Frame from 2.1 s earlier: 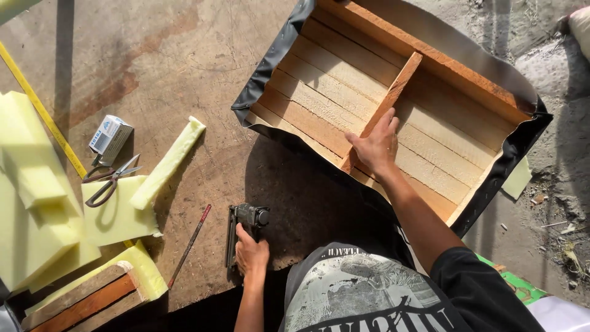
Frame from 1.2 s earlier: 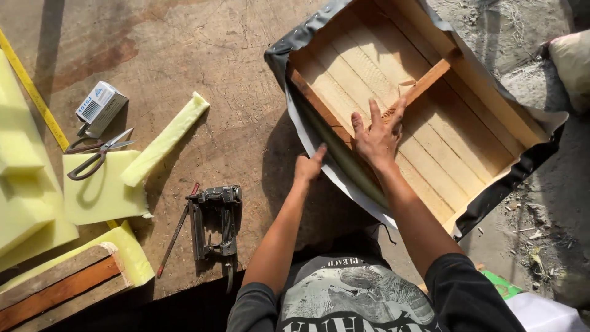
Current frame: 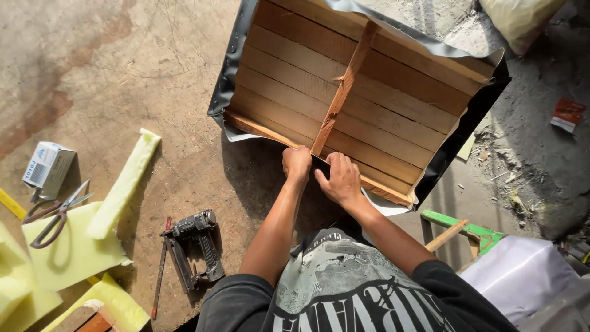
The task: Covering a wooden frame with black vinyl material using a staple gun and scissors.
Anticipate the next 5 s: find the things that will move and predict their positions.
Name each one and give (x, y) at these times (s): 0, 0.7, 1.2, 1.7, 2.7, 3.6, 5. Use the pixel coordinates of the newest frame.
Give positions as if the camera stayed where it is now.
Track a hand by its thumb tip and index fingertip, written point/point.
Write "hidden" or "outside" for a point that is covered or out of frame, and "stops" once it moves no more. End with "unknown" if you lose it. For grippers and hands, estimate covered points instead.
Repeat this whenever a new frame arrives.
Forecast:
wooden frame with black vinyl cover: (350, 94) (353, 122) (372, 99) (349, 124) (348, 153) (348, 151) (375, 145)
pneumatic staple gun: (194, 247) (194, 247) (194, 247) (194, 247) (230, 256) (295, 252) (267, 245)
left hand: (301, 149)/(303, 156) (325, 143)/(325, 131) (353, 76)/(352, 77) (327, 148)/(325, 149) (245, 258)/(239, 261) (297, 272)/(298, 277) (443, 186)/(436, 173)
right hand: (314, 173)/(327, 159) (347, 132)/(364, 148) (378, 85)/(395, 107) (346, 158)/(365, 171) (294, 207)/(313, 218) (295, 208)/(316, 217) (432, 196)/(450, 209)

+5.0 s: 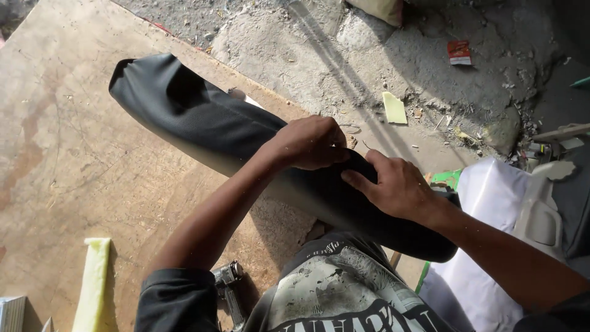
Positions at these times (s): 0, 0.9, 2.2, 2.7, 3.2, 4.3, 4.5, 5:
wooden frame with black vinyl cover: (281, 155) (289, 157) (237, 177) (239, 180) (237, 182) (266, 178) (272, 167) (282, 195)
pneumatic staple gun: (230, 288) (230, 288) (200, 309) (221, 293) (252, 302) (214, 298) stops
left hand: (348, 162)/(342, 153) (340, 158)/(329, 160) (221, 322)/outside (235, 313)/(233, 326) (263, 329)/outside (294, 201)/(290, 149) (296, 191)/(281, 149) (277, 247)/(260, 217)
right hand: (344, 174)/(370, 176) (348, 169)/(384, 189) (246, 253)/(265, 262) (243, 255)/(262, 262) (241, 252)/(260, 260) (299, 205)/(322, 175) (303, 193)/(318, 165) (423, 236)/(425, 210)

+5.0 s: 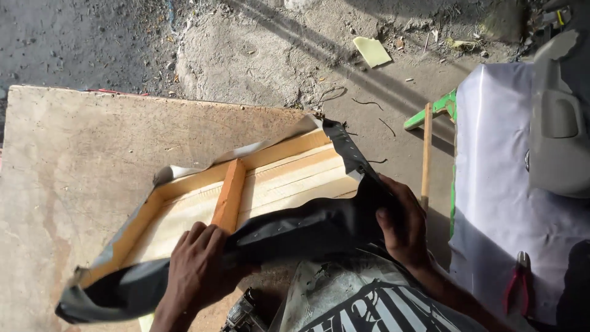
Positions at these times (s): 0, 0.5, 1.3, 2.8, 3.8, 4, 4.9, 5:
wooden frame with black vinyl cover: (230, 221) (238, 232) (228, 211) (228, 226) (175, 267) (178, 266) (192, 264) (193, 265)
pneumatic staple gun: (244, 314) (244, 314) (244, 314) hidden (262, 313) (292, 296) (298, 228) (304, 222)
left hand: (255, 265)/(226, 245) (290, 191)/(265, 140) (293, 137)/(292, 124) (344, 166)/(344, 181) (281, 316)/(278, 321) (318, 294)/(321, 294) (331, 229)/(323, 233) (334, 221)/(321, 236)
right hand: (381, 208)/(381, 176) (323, 163)/(329, 134) (309, 120)/(305, 117) (356, 182)/(342, 151) (280, 221)/(266, 179) (284, 227)/(270, 182) (282, 222)/(269, 182) (282, 221)/(267, 182)

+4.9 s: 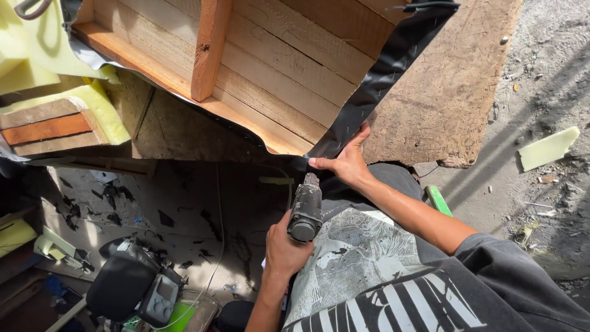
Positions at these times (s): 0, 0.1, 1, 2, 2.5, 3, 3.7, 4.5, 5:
wooden frame with black vinyl cover: (226, 46) (225, 48) (284, 43) (270, 47) (254, 52) (254, 55) (222, 71) (326, 205) (303, 171)
pneumatic staple gun: (306, 210) (313, 214) (253, 237) (246, 221) (257, 198) (277, 206) (206, 153) (216, 140) (216, 140)
left hand: (312, 236)/(306, 221) (321, 238)/(302, 215) (271, 249)/(264, 221) (262, 233)/(259, 206) (272, 213)/(274, 206) (282, 226)/(285, 216) (232, 150)/(217, 132) (192, 38)/(194, 3) outside
right hand: (309, 161)/(357, 122) (310, 161)/(357, 120) (285, 145)/(309, 135) (296, 154)/(319, 161) (280, 150)/(303, 158) (280, 149)/(300, 155) (289, 143)/(315, 123) (295, 150)/(331, 90) (230, 20)/(269, 70)

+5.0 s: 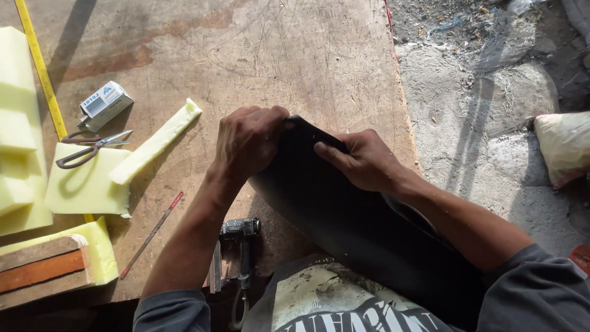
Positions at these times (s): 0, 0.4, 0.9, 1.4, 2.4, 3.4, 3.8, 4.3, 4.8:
wooden frame with black vinyl cover: (369, 226) (355, 220) (331, 220) (335, 227) (339, 228) (339, 237) (309, 250) (305, 209) (306, 227)
pneumatic staple gun: (235, 249) (235, 249) (235, 249) (232, 279) outside (184, 291) (182, 255) stops
left hand: (287, 123)/(284, 124) (285, 126)/(280, 127) (176, 223)/(175, 225) (244, 296)/(228, 281) outside (201, 306)/(177, 302) (220, 260)/(217, 224) (213, 186)/(226, 188) (205, 224)/(204, 220)
right hand: (317, 147)/(335, 170) (307, 152)/(330, 183) (267, 212)/(295, 227) (258, 245)/(288, 253) (244, 277)/(270, 270) (251, 295)/(250, 262) (259, 270)/(269, 242) (237, 178)/(266, 187) (231, 232)/(253, 239)

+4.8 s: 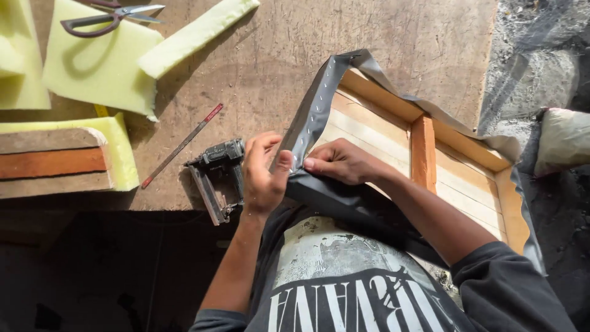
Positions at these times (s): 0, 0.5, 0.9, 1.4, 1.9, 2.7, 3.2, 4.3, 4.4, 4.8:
wooden frame with black vinyl cover: (410, 175) (410, 179) (405, 173) (399, 172) (401, 166) (413, 171) (420, 128) (438, 106) (465, 98) (484, 113)
pneumatic staple gun: (218, 175) (210, 176) (229, 192) (236, 182) (252, 203) (202, 187) (204, 160) (188, 150) stops
left hand: (288, 149)/(278, 143) (226, 199)/(199, 187) (222, 220)/(214, 229) (224, 205)/(216, 210) (249, 231)/(239, 222) (210, 211)/(187, 199) (231, 168)/(211, 157) (465, 172)/(477, 152) (502, 171)/(501, 147) (545, 151)/(534, 148)
right hand: (308, 163)/(331, 176) (279, 158)/(296, 171) (269, 159)/(287, 170) (263, 169)/(282, 176) (265, 169)/(287, 175) (400, 149)/(443, 147) (403, 126)/(414, 108) (470, 224)/(474, 220) (507, 193)/(518, 202) (530, 172)/(521, 208)

